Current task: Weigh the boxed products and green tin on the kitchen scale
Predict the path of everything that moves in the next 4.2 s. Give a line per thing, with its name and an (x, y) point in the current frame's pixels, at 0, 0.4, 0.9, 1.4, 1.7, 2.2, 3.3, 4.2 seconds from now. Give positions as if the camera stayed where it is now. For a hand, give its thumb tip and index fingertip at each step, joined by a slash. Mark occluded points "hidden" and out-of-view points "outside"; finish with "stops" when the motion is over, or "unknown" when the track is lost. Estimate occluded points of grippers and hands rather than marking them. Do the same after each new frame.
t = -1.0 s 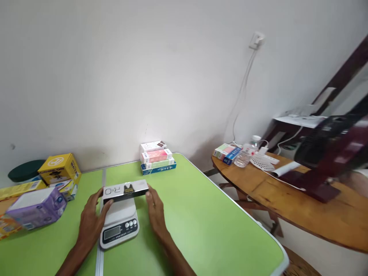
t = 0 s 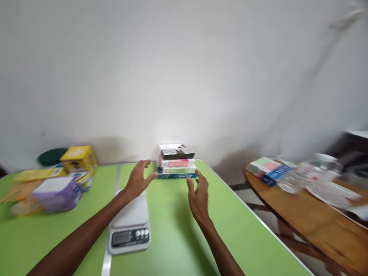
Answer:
purple and white pack: (57, 193) (57, 193) (57, 194) (57, 204) (114, 199) (130, 198) (156, 188) (194, 176)
left hand: (157, 173)/(152, 162) (34, 223)/(17, 217) (40, 207)/(29, 199) (38, 220)/(36, 207) (99, 222)/(98, 203) (97, 210)/(97, 200) (157, 199)/(154, 177) (194, 192)/(186, 168)
right hand: (189, 176)/(194, 168) (59, 244)/(71, 219) (52, 203)/(74, 182) (55, 220)/(69, 199) (114, 213)/(119, 191) (162, 205)/(163, 196) (157, 201)/(164, 178) (205, 195)/(209, 189)

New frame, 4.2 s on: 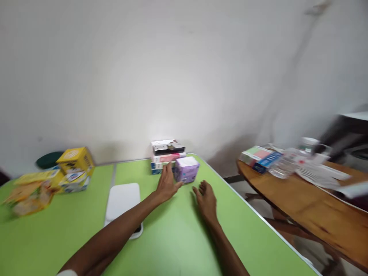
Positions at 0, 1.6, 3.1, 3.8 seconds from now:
small orange pack: (29, 199) (58, 213) (124, 193) (124, 193)
left hand: (185, 183)/(176, 162) (39, 218)/(58, 211) (101, 202)/(103, 192) (104, 203)/(107, 193)

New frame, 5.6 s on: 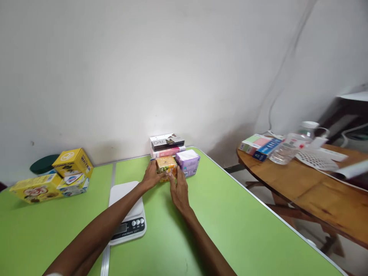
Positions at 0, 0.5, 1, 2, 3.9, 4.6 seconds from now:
white and yellow soap pack: (74, 184) (74, 184) (70, 196) (62, 225) (124, 197) (124, 197)
right hand: (173, 174)/(177, 166) (118, 190)/(124, 181) unknown

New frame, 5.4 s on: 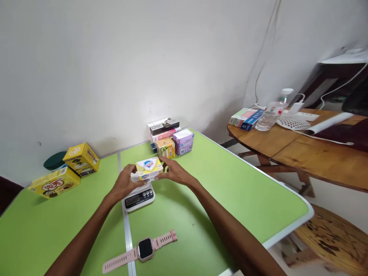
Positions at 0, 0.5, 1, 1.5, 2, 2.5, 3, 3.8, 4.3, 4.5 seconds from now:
white and yellow soap pack: (148, 169) (194, 156) (191, 153) stops
long yellow snack box: (55, 183) (55, 183) (55, 183) (55, 183) (58, 185) (59, 203) (120, 175) (130, 174) stops
left hand: (145, 182)/(141, 172) (190, 167)/(184, 158) (191, 172)/(181, 156) (74, 204)/(61, 202) (44, 189)/(44, 188) (51, 208)/(52, 212) (112, 188)/(111, 179) (101, 190)/(104, 181) (113, 192)/(105, 179) (118, 192)/(110, 177)
right hand: (155, 178)/(154, 164) (200, 162)/(195, 153) (205, 166)/(207, 158) (97, 215)/(99, 202) (71, 196)/(81, 178) (63, 225)/(82, 191) (136, 183)/(141, 164) (158, 171)/(156, 170) (152, 176)/(150, 167) (146, 181)/(147, 167)

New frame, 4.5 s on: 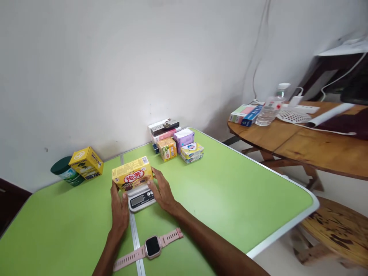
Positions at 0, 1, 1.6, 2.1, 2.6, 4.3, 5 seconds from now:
long yellow snack box: (132, 174) (173, 160) (178, 158) stops
yellow cube-shaped box: (87, 163) (87, 163) (87, 163) (87, 163) (87, 167) (133, 171) (133, 171)
left hand: (123, 192)/(115, 178) (179, 174)/(159, 163) (153, 188)/(142, 171) (85, 188)/(67, 191) (87, 182)/(73, 182) (117, 189)/(117, 183) (120, 191)/(116, 183)
right hand: (150, 181)/(150, 167) (186, 162)/(188, 151) (172, 167)/(170, 159) (97, 176)/(106, 159) (87, 172)/(94, 159) (160, 176)/(158, 169) (160, 175)/(155, 173)

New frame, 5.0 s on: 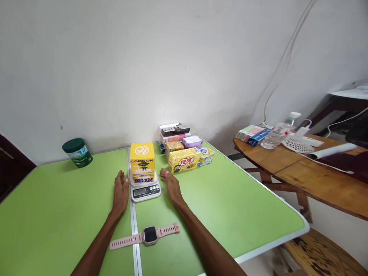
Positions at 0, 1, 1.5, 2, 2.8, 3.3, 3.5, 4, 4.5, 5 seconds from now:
yellow cube-shaped box: (143, 162) (142, 162) (188, 163) (224, 164) stops
round green tin: (78, 153) (78, 153) (78, 153) (78, 153) (78, 153) (81, 152) (81, 154) (110, 154) (142, 161) (142, 164)
left hand: (127, 179)/(122, 171) (144, 169)/(139, 151) (198, 177)/(184, 154) (236, 174)/(215, 154) (105, 170)/(93, 165) (92, 156)/(72, 155) (89, 159)/(79, 159) (123, 163)/(108, 158) (151, 171)/(136, 161) (131, 180)/(122, 171)
right hand: (167, 171)/(160, 170) (147, 174)/(152, 157) (199, 177)/(201, 162) (236, 171)/(233, 164) (119, 169)/(119, 164) (81, 157)/(91, 147) (77, 162)/(86, 153) (110, 165)/(117, 152) (142, 169)/(146, 159) (165, 172)/(162, 169)

